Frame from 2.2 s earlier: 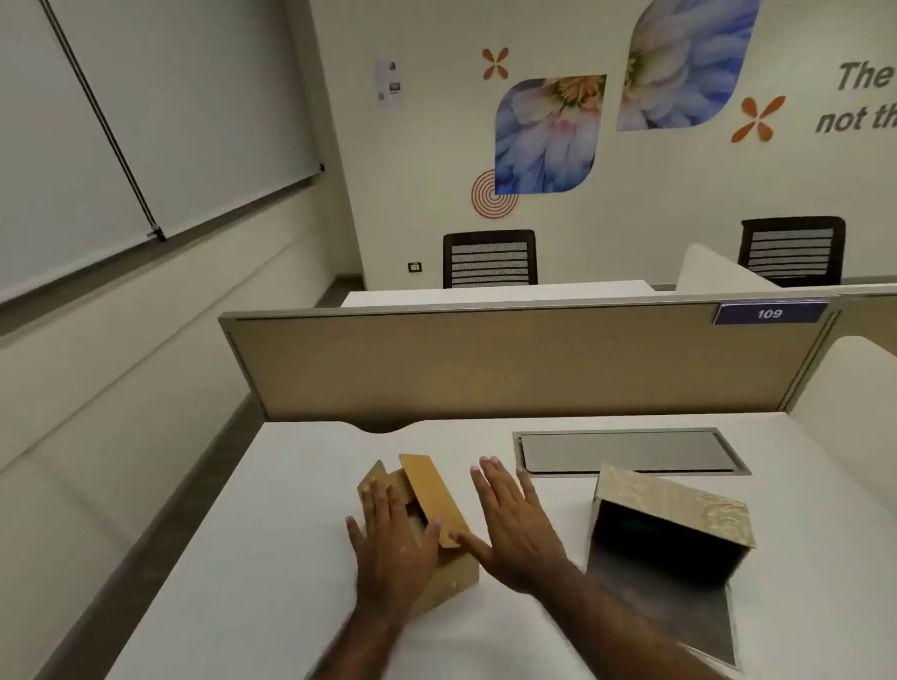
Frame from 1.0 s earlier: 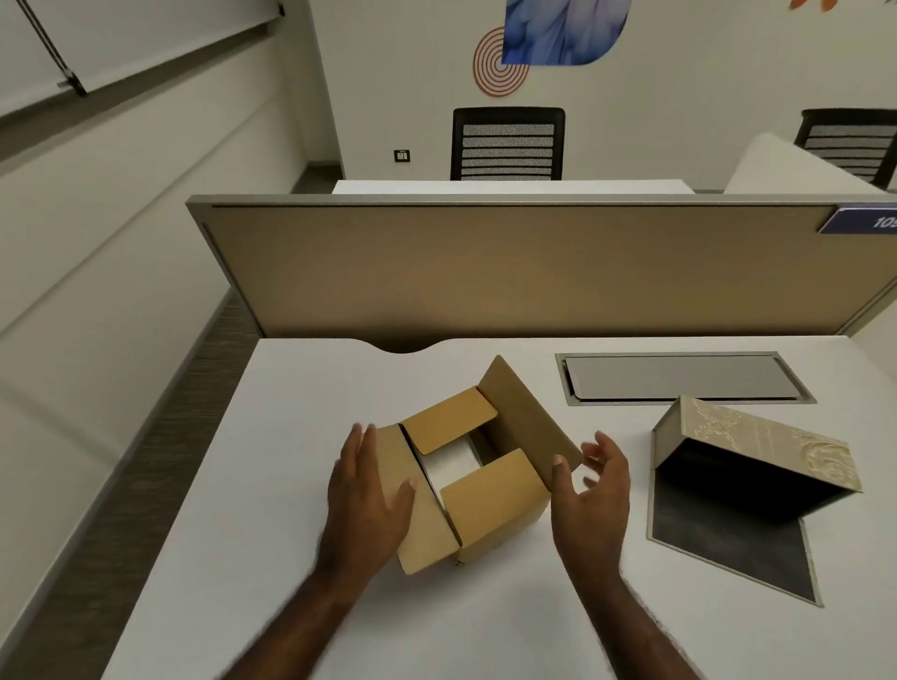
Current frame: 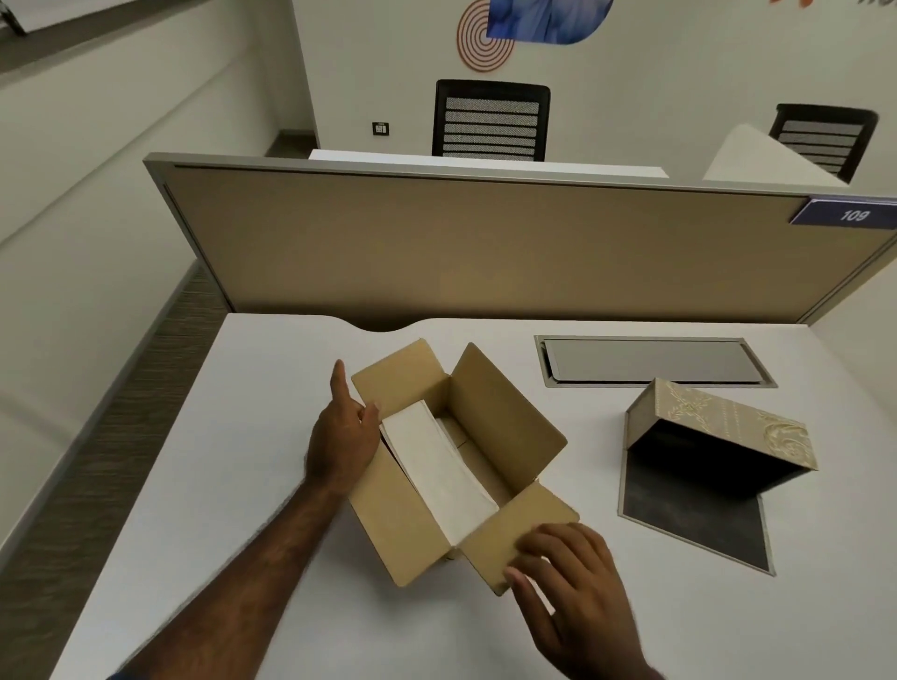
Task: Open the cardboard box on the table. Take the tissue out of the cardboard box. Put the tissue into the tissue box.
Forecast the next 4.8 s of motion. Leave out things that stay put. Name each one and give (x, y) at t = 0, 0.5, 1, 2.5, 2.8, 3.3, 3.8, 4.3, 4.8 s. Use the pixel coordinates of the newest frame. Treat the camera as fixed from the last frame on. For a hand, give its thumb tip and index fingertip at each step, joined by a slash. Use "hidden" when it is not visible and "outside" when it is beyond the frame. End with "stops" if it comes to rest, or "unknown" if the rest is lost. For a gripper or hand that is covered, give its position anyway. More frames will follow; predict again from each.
brown cardboard box: (451, 463) (448, 465) (446, 465) (416, 461) stops
stack of white tissues: (437, 471) (437, 471) (426, 469) (696, 524) outside outside outside outside outside
left hand: (375, 402)/(333, 364) (425, 459)/(416, 436) (419, 488)/(422, 461) (450, 429)/(471, 436) (580, 453)/(579, 463) (720, 521)/(684, 511) (679, 475)/(662, 472) (674, 463)/(670, 465) (669, 469)/(682, 472)
right hand: (505, 579)/(512, 567) (460, 445)/(476, 451) (426, 472)/(446, 466) (573, 472)/(529, 466) (729, 600)/(653, 578) (859, 599)/(788, 600) (813, 523)/(781, 515) (782, 510)/(767, 499) (818, 516)/(795, 497)

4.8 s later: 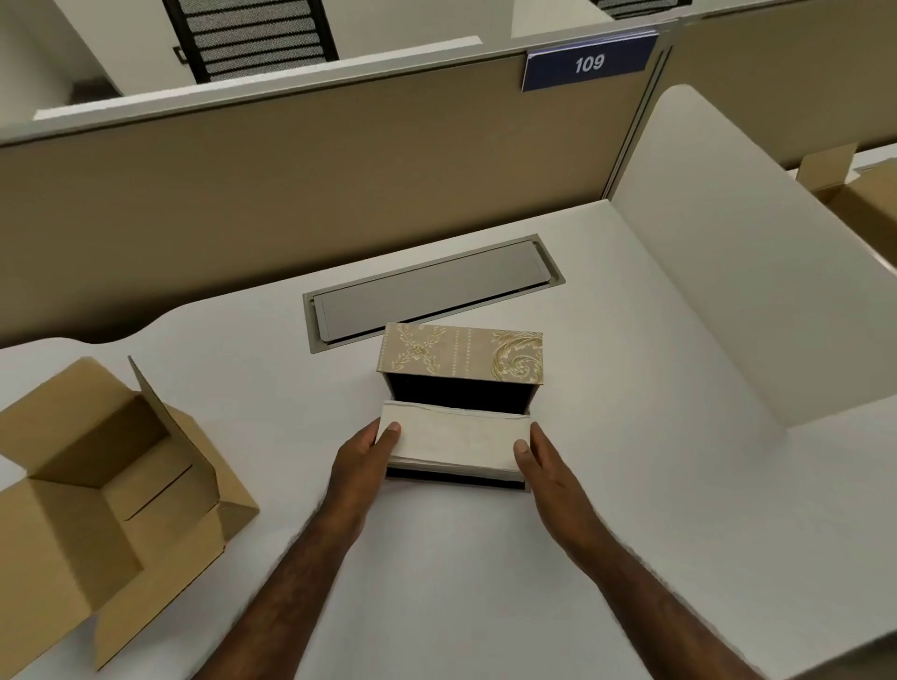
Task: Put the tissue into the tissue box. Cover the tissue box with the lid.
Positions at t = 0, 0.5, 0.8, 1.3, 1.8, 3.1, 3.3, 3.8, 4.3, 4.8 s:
stack of white tissues: (454, 440) (457, 443) (442, 478) (442, 478) (442, 478) (442, 478) (442, 478) (442, 478) hidden hidden
beige patterned tissue box with lid: (461, 365) (461, 365) (461, 365) (458, 377) (455, 397) (455, 410) (456, 409) (456, 415) (455, 421) (455, 435)
left hand: (394, 425)/(404, 426) (393, 429)/(394, 418) (368, 374)/(368, 366) (372, 400)/(375, 381) (405, 484)/(376, 403) (402, 459)/(372, 428) (405, 456)/(371, 423) (398, 467)/(373, 438) (392, 471)/(374, 447) (403, 482)/(384, 445)
right hand: (520, 440)/(532, 413) (520, 437)/(532, 412) (534, 379)/(571, 340) (486, 459)/(526, 350) (494, 479)/(523, 384) (507, 466)/(520, 429) (501, 468)/(521, 426) (509, 470)/(524, 441) (515, 476)/(524, 425) (499, 490)/(512, 449)

